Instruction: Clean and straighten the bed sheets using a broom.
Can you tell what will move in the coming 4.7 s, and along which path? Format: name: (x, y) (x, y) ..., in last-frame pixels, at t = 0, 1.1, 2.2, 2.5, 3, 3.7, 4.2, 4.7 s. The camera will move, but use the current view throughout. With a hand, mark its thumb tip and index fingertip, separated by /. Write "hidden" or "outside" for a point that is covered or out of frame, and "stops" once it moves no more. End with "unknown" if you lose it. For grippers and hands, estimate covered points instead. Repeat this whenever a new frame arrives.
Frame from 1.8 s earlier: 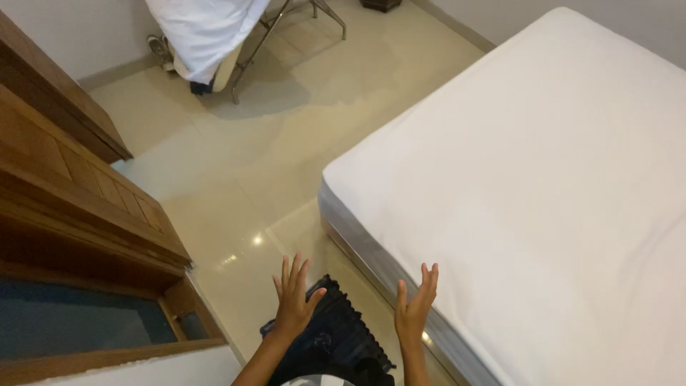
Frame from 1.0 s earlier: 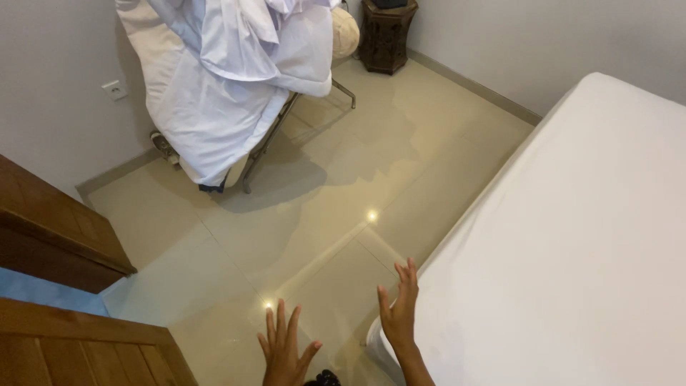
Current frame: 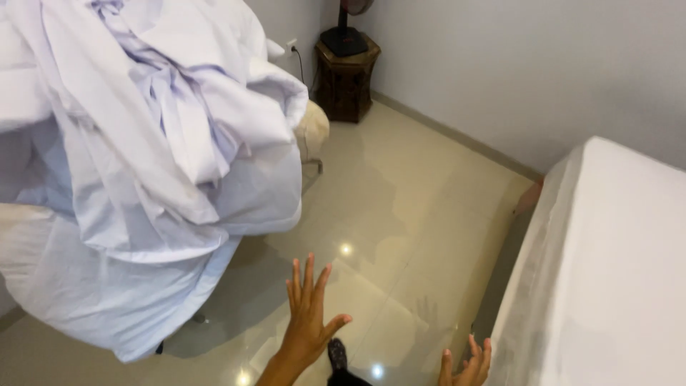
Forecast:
yellow stick broom: hidden outside outside (614, 117) outside outside outside outside
left hand: (353, 318)/(329, 266) (269, 26)/(243, 4) (446, 77)/(441, 64) (528, 197)/(534, 189) (544, 307)/(564, 308) (496, 349)/(527, 343) (518, 368)/(541, 350) (509, 360)/(528, 342)
right hand: (444, 354)/(470, 340) outside (432, 98)/(445, 87) (513, 201)/(534, 207) (559, 323)/(586, 334) outside outside outside

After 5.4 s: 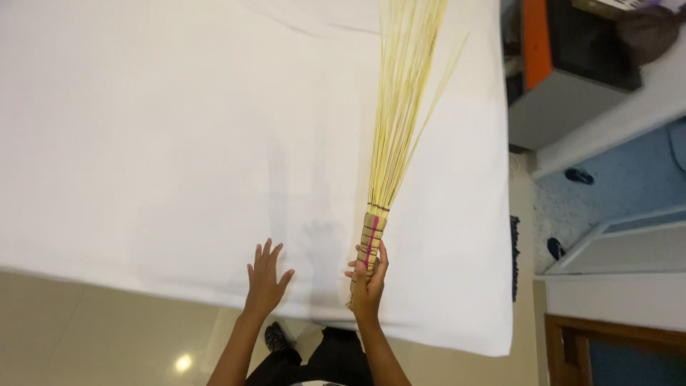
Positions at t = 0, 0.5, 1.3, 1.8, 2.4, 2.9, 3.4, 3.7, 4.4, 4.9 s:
yellow stick broom: (393, 145) (247, 193) outside outside (74, 167) (48, 207) (22, 253) (9, 346) (92, 230) (52, 145)
left hand: (293, 271)/(280, 247) (200, 312)/(193, 299) (116, 330)/(118, 300) outside outside outside outside/(17, 264) outside (44, 157)/(77, 157) (71, 87)/(92, 78)
right hand: (361, 264)/(380, 241) (260, 267)/(262, 247) (91, 322)/(85, 298) outside (37, 241)/(69, 228) outside/(4, 288) outside outside (3, 223)/(23, 230) outside/(23, 156)

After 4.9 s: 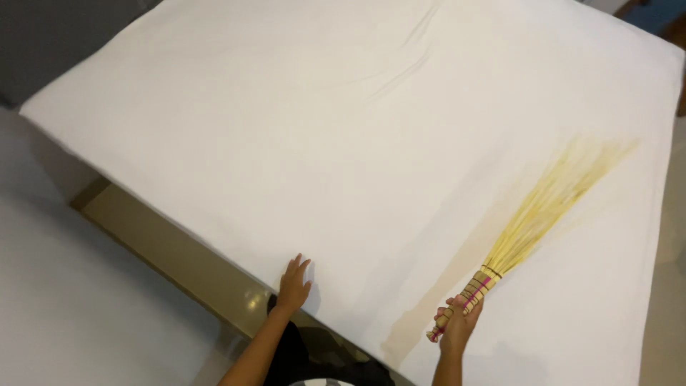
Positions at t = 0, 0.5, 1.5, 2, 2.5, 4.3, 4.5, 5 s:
yellow stick broom: (520, 236) (295, 128) (295, 160) (358, 189) (293, 133) (457, 221) (335, 94) (412, 116)
left hand: (307, 284)/(308, 260) (225, 257)/(238, 234) (214, 240)/(222, 206) (216, 213)/(218, 183) (197, 242)/(208, 229) (165, 178)/(164, 150) (185, 198)/(183, 177) (186, 244)/(183, 219)
right hand: (460, 297)/(477, 289) (277, 196)/(297, 184) (290, 252)/(297, 241) (283, 238)/(303, 239) (283, 201)/(293, 183) (398, 232)/(419, 236) (313, 158)/(321, 144) (385, 153)/(400, 144)

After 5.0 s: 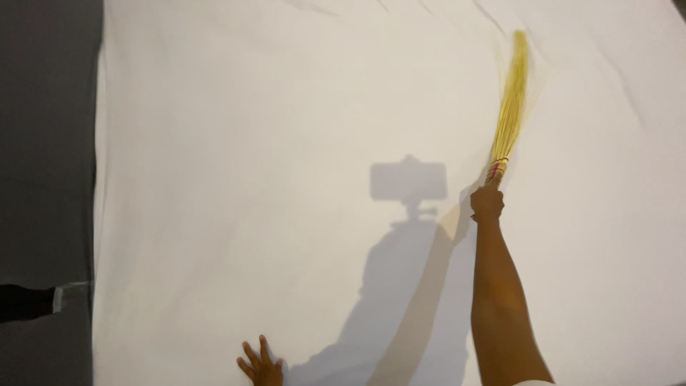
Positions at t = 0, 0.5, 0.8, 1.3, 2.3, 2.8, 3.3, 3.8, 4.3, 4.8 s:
yellow stick broom: (508, 127) (310, 197) (617, 378) (318, 265) (534, 363) (555, 325) outside (542, 354) outside outside
left hand: (278, 357)/(259, 333) (273, 330)/(262, 306) (280, 332)/(272, 306) (305, 347)/(291, 316) (347, 383)/(337, 354) outside/(422, 367) outside/(438, 361) outside/(431, 371) outside outside
right hand: (481, 188)/(497, 168) (361, 307)/(362, 287) outside (376, 369)/(375, 352) outside outside outside outside outside outside

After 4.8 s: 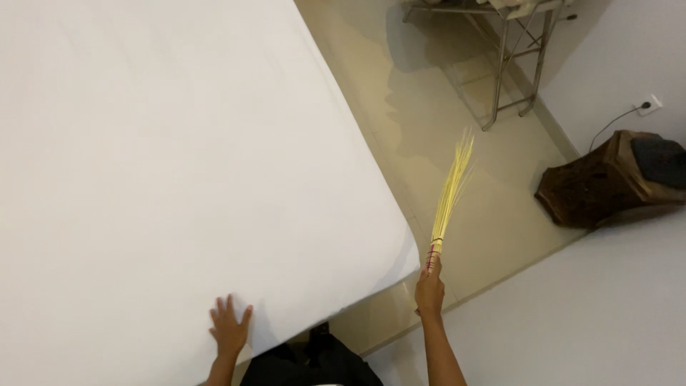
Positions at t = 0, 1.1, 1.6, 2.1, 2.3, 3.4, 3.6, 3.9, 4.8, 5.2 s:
yellow stick broom: (443, 214) (304, 140) (392, 43) (303, 184) (339, 31) outside (233, 43) outside outside (251, 55)
left hand: (252, 304)/(229, 294) (398, 219)/(379, 206) (386, 230)/(379, 230) (366, 206)/(344, 206) (362, 211)/(342, 209) (339, 174)/(328, 199) (344, 156)/(332, 178) (349, 142)/(333, 162) (328, 84)/(312, 99) (329, 52)/(318, 61)
right hand: (420, 267)/(429, 254) (385, 186)/(373, 174) (413, 95)/(411, 87) (369, 151)/(355, 153) (384, 64)/(375, 56) outside (307, 59)/(292, 55) (329, 20)/(320, 12) outside (311, 30)/(298, 32)

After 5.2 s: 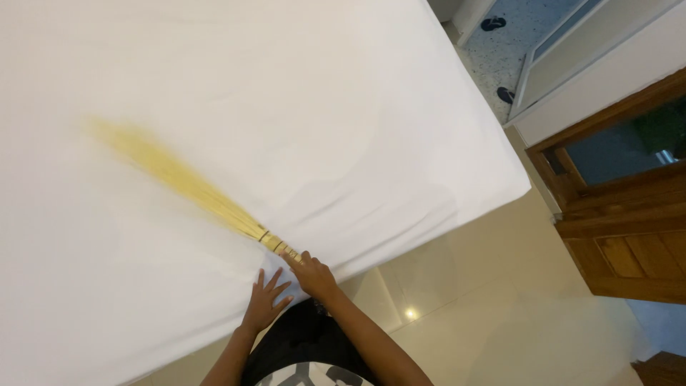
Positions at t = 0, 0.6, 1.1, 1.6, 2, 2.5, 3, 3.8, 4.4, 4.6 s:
yellow stick broom: (209, 199) (453, 186) (455, 183) (421, 175) (547, 137) (525, 97) (496, 35) outside outside outside
left hand: (290, 296)/(286, 280) (279, 278)/(263, 258) (333, 261)/(314, 238) (418, 228)/(405, 208) (437, 189)/(423, 171) (494, 184)/(467, 171) (499, 108)/(475, 104) (426, 42)/(400, 46) (407, 32)/(386, 46) (405, 42)/(391, 56)
right hand: (300, 267)/(291, 250) (402, 252)/(420, 240) (449, 268)/(461, 254) (466, 253)/(465, 236) (539, 217)/(546, 204) (555, 157)/(553, 144) (553, 103)/(550, 92) (509, 6)/outside outside outside

